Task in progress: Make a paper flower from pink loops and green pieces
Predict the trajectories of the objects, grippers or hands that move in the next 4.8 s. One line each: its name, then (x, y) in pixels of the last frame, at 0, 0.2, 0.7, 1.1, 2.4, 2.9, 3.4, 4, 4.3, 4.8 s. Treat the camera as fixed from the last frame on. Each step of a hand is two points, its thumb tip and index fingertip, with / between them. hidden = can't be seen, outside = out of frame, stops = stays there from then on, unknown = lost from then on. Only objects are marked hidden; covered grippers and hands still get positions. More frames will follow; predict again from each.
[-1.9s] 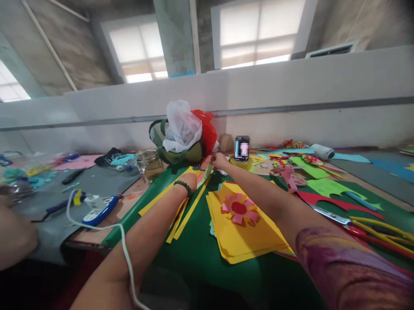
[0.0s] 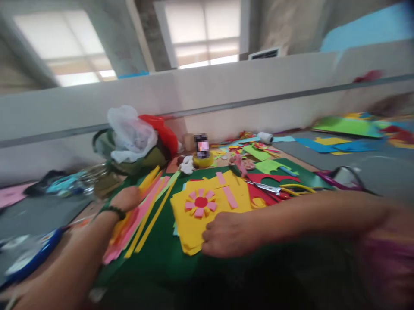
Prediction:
stack of yellow and pink paper strips: (128, 208) (126, 209) (135, 213) (131, 211) (130, 220) (131, 229) stops
long pink paper strip: hidden hidden hidden hidden (171, 205) (166, 194) (162, 184) (139, 199) (138, 215) (138, 215)
right hand: (215, 246)/(213, 252) (235, 239)/(234, 248) (236, 244)/(236, 250) (167, 207)/(170, 209) (157, 187)/(159, 181) (151, 178)/(159, 167) (162, 166)/(169, 153) (184, 164)/(184, 151) (214, 232)/(215, 237) (299, 237)/(292, 234)

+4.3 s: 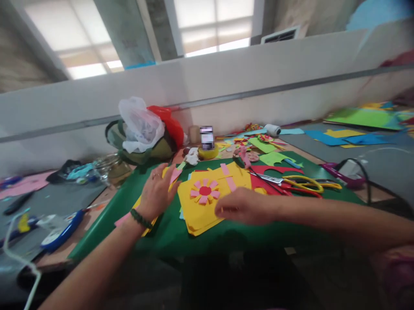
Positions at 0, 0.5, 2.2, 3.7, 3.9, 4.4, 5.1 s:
stack of yellow and pink paper strips: (162, 189) (162, 189) (161, 175) (148, 183) (147, 183) (140, 186) (137, 184)
long pink paper strip: (146, 202) (146, 202) (161, 185) hidden hidden (158, 179) hidden
left hand: (176, 182)/(174, 167) (185, 171)/(184, 168) (162, 186)/(160, 188) (148, 190)/(149, 189) (144, 189)/(148, 187) (157, 190)/(152, 182) (140, 187)/(143, 190)
right hand: (218, 215)/(219, 220) (298, 221)/(291, 218) (265, 209)/(261, 208) unknown

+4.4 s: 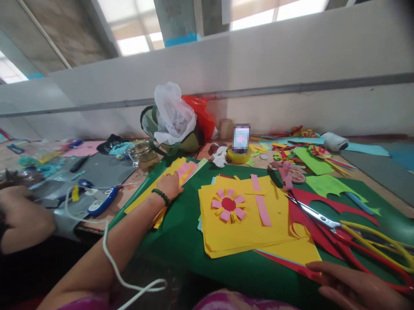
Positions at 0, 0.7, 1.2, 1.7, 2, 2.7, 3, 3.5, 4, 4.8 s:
long pink paper strip: (181, 172) hidden hidden hidden hidden (178, 175) (177, 177) (161, 193) stops
light green paper strip: hidden (187, 183) (188, 182) (189, 184) (187, 187) (188, 186) (186, 192) (182, 193) (178, 216) (244, 186)
light green paper strip: hidden (167, 195) (167, 195) (180, 185) (187, 179) (180, 194) (181, 189) stops
left hand: (179, 186)/(176, 175) (164, 180)/(166, 182) (169, 183)/(172, 180) (171, 183)/(173, 181) (169, 183)/(172, 180) (179, 191)/(178, 180) (179, 181)/(174, 178) (177, 193)/(172, 185) (170, 168)/(190, 180) (234, 161)/(231, 163)

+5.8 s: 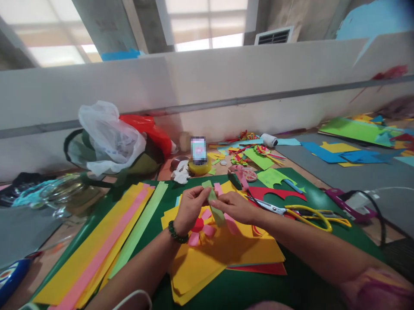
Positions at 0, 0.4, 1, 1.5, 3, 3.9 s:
light green paper strip: (214, 204) (217, 217) (218, 214) (220, 213) (232, 186) (218, 214)
left hand: (216, 188)/(210, 199) (229, 197)/(224, 204) (228, 197)/(227, 207) (229, 198)/(228, 209) (232, 205)/(235, 220) (223, 196)/(233, 208)
right hand: (209, 199)/(222, 213) (216, 188)/(221, 195) (219, 186)/(220, 191) (219, 186)/(221, 192) (241, 157)/(244, 168) (217, 252)/(221, 254)

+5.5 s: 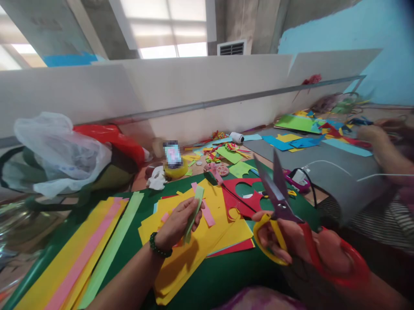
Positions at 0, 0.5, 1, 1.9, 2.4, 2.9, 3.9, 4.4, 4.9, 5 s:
light green paper strip: (194, 214) (193, 215) (194, 217) (196, 213) (209, 221) (207, 225) (215, 228) stops
left hand: (202, 197)/(202, 209) (200, 198)/(202, 213) (202, 200)/(204, 216) (203, 199)/(202, 205) (216, 212)/(218, 221) unknown

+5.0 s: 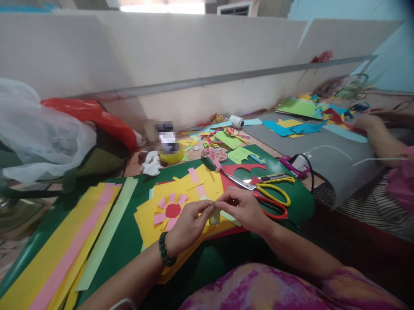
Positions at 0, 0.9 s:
right hand: (213, 201)/(216, 207) (225, 215)/(214, 200)

